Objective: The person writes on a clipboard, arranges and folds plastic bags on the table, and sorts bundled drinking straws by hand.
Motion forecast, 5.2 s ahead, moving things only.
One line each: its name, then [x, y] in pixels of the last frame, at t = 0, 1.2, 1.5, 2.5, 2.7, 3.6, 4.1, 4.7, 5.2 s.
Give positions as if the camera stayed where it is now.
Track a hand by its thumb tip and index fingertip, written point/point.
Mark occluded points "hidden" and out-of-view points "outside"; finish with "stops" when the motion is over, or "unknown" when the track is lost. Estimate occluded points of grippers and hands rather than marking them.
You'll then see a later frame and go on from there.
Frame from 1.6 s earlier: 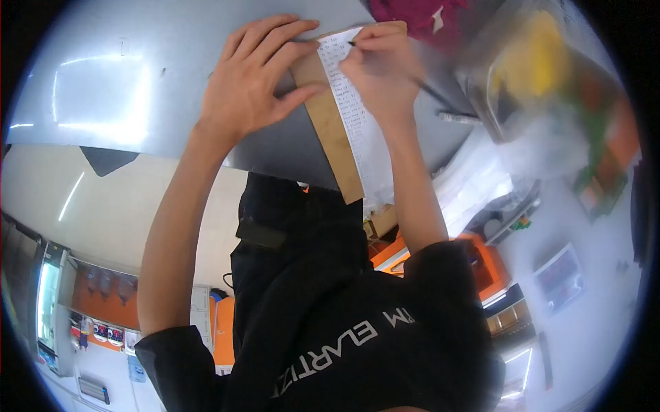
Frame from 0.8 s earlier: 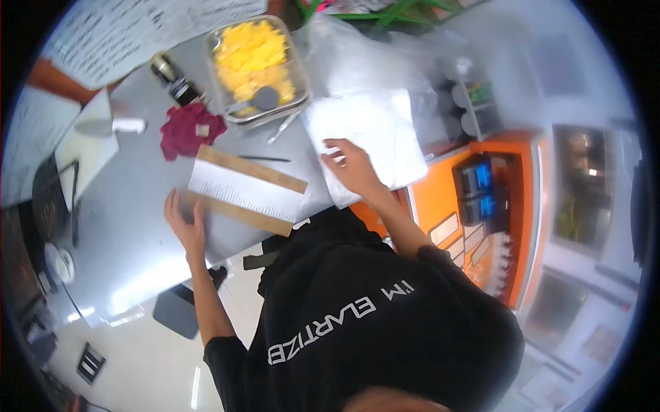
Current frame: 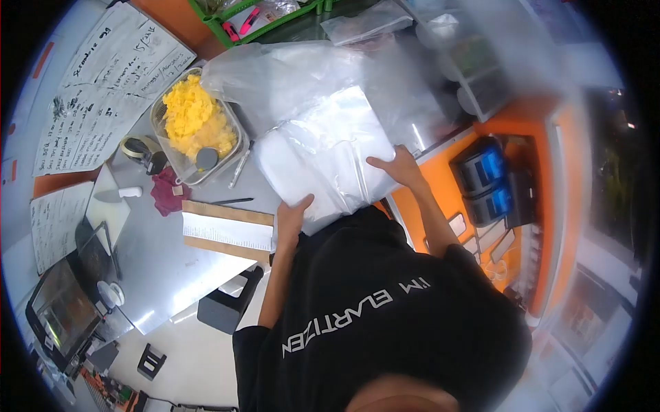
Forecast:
stack of white plastic bags: [328, 160] [407, 166] [371, 160] [368, 168] stops
large translucent plastic bag: [289, 77] [289, 77] [289, 77] [275, 56] [349, 16] [302, 72] [320, 159] [323, 163] [318, 260]
left hand: [313, 196]/[300, 194] [369, 161]/[359, 145] [365, 126]/[358, 116] [281, 85]/[274, 87] [255, 48]/[251, 46] [207, 119]/[215, 104] [293, 238]/[282, 229] [299, 232]/[303, 223] [233, 310]/[245, 289]
right hand: [369, 162]/[389, 149] [410, 201]/[418, 190] [369, 194]/[360, 188] [355, 41]/[364, 38] outside [370, 59]/[357, 36] [383, 171]/[387, 160] [390, 203]/[388, 197] [408, 231]/[388, 222]

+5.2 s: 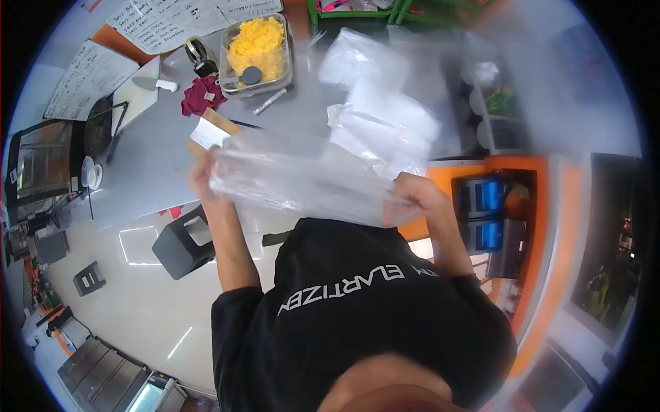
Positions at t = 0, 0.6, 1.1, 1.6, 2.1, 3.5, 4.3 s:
stack of white plastic bags: [384, 134] [384, 134] [384, 134] [384, 134] [384, 134] [384, 134] [393, 149]
large translucent plastic bag: [304, 180] [351, 127] [352, 60] [360, 77] [384, 51] [368, 57] [377, 58]
left hand: [205, 168]/[228, 158] [296, 103]/[282, 82] [294, 101]/[291, 85] [305, 109]/[306, 109] [304, 74]/[305, 56] [322, 106]/[303, 107] [349, 169]/[332, 167]
right hand: [399, 185]/[382, 175] [409, 110]/[411, 86] [410, 108]/[407, 92] [402, 97]/[392, 99] [418, 76]/[433, 56] [398, 94]/[406, 85] [404, 115]/[402, 107]

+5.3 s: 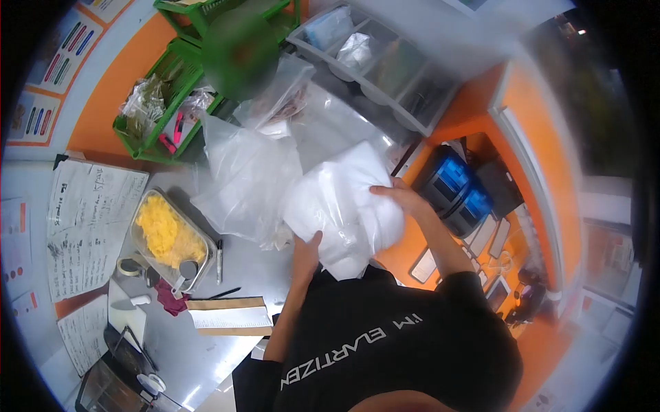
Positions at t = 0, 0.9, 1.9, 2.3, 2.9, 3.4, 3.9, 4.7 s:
stack of white plastic bags: [345, 209] [356, 211] [367, 211] [321, 225] [283, 224] [296, 228] [287, 213] [310, 205]
large translucent plastic bag: [247, 180] [247, 180] [246, 176] [239, 164] [273, 188] [307, 187] [296, 197] [311, 209]
left hand: [319, 231]/[302, 221] [322, 224]/[304, 204] [276, 234]/[261, 207] [226, 212]/[222, 190] [277, 264]/[252, 234] [285, 220]/[300, 208] [241, 208]/[272, 189] [288, 239]/[256, 227]
right hand: [371, 192]/[370, 182] [372, 209]/[368, 198] [377, 212]/[379, 194] [340, 247]/[334, 215] [285, 234]/[289, 201] [306, 221]/[320, 200] [300, 218]/[301, 196] [367, 177]/[360, 159]

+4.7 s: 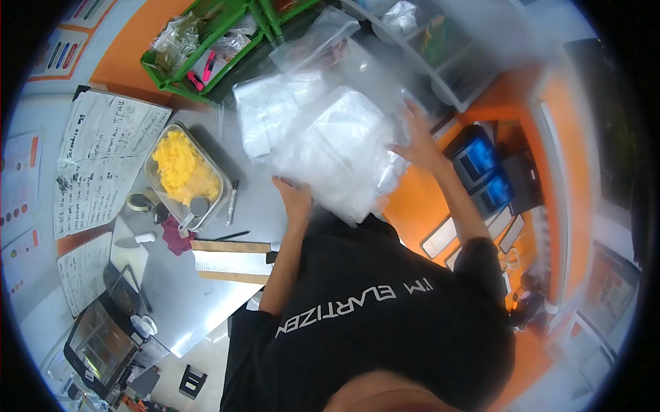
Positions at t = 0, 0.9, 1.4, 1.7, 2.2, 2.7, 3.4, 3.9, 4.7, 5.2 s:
stack of white plastic bags: [340, 147] [339, 145] [339, 145] [339, 145] [339, 145] [339, 145] [339, 145] [340, 168] [332, 173] [363, 174]
large translucent plastic bag: [335, 160] [337, 153] [329, 151] [336, 151] [334, 159] [335, 154] [344, 164] [346, 180] [335, 186] [363, 182]
left hand: [308, 186]/[276, 171] [382, 206]/[358, 172] [368, 202]/[352, 173] [362, 187]/[354, 170] [345, 199]/[344, 187] [368, 217]/[356, 192] [337, 208]/[333, 199] [325, 246]/[325, 234] [314, 188]/[301, 176] [306, 163]/[320, 163]
right hand: [397, 137]/[394, 118] [387, 156]/[401, 127] [369, 173]/[379, 143] [382, 160]/[388, 137] [389, 161]/[393, 136] [383, 160]/[394, 138] [415, 169]/[414, 157] [423, 204]/[420, 198] [364, 162]/[364, 139] [405, 171]/[415, 141]

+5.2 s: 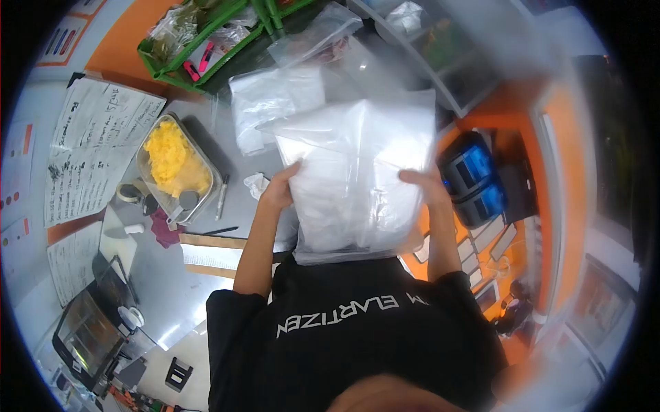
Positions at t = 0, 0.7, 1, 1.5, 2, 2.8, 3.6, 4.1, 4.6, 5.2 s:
stack of white plastic bags: [356, 175] [366, 144] [361, 138] [346, 150] [347, 152] [349, 156] [341, 138] [361, 148] [364, 138] [354, 142]
large translucent plastic bag: [356, 183] [360, 154] [354, 149] [343, 164] [345, 166] [345, 169] [337, 175] [349, 183] [357, 175] [354, 173]
left hand: [298, 161]/[312, 161] [343, 103]/[331, 95] [330, 121]/[319, 114] [311, 161]/[287, 146] [299, 207]/[301, 194] [316, 150]/[299, 147] [333, 160]/[329, 158] [339, 149]/[349, 158] [354, 153]/[359, 150] [324, 133]/[310, 133]
right hand: [399, 174]/[412, 144] [412, 155]/[417, 148] [398, 147]/[402, 146] [387, 147]/[406, 136] [385, 219]/[392, 206] [384, 155]/[400, 149] [335, 150]/[347, 143] [361, 209]/[361, 191] [355, 182]/[366, 168] [358, 169]/[385, 156]

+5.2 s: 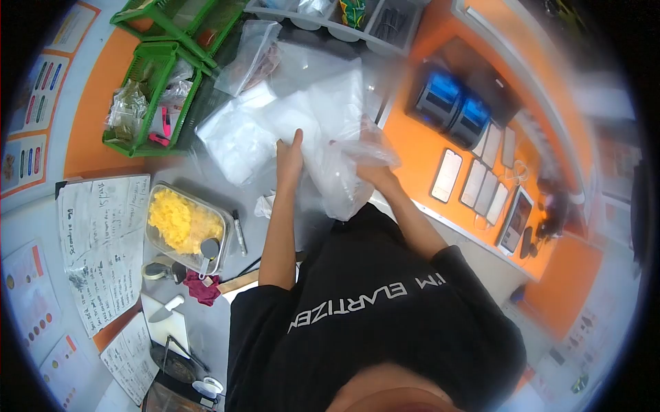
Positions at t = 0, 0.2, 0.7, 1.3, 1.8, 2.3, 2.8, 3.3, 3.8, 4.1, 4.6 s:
stack of white plastic bags: [325, 122] [327, 128] [326, 121] [338, 111] [345, 113] [352, 138] [339, 172] [392, 169] [377, 182] [371, 155] [311, 201]
large translucent plastic bag: [340, 149] [342, 145] [339, 138] [347, 135] [354, 134] [364, 146] [280, 78] [317, 71] [335, 89] [300, 132] [246, 201]
left hand: [296, 129]/[286, 137] [290, 133]/[287, 140] [286, 129]/[286, 134] [314, 117]/[317, 128] [325, 105]/[329, 110] [310, 117]/[323, 116] [209, 45]/[227, 37] [327, 116]/[285, 91] [341, 179]/[359, 164] [369, 265]/[384, 260] [314, 176]/[315, 164]
right hand: [341, 143]/[359, 120] [360, 116]/[373, 110] [349, 110]/[362, 90] [350, 127]/[348, 113] [356, 116]/[353, 113] [362, 125]/[365, 114] [360, 188]/[347, 163] [406, 165]/[399, 162] [399, 161]/[380, 157] [395, 165]/[386, 144] [359, 204]/[348, 181]

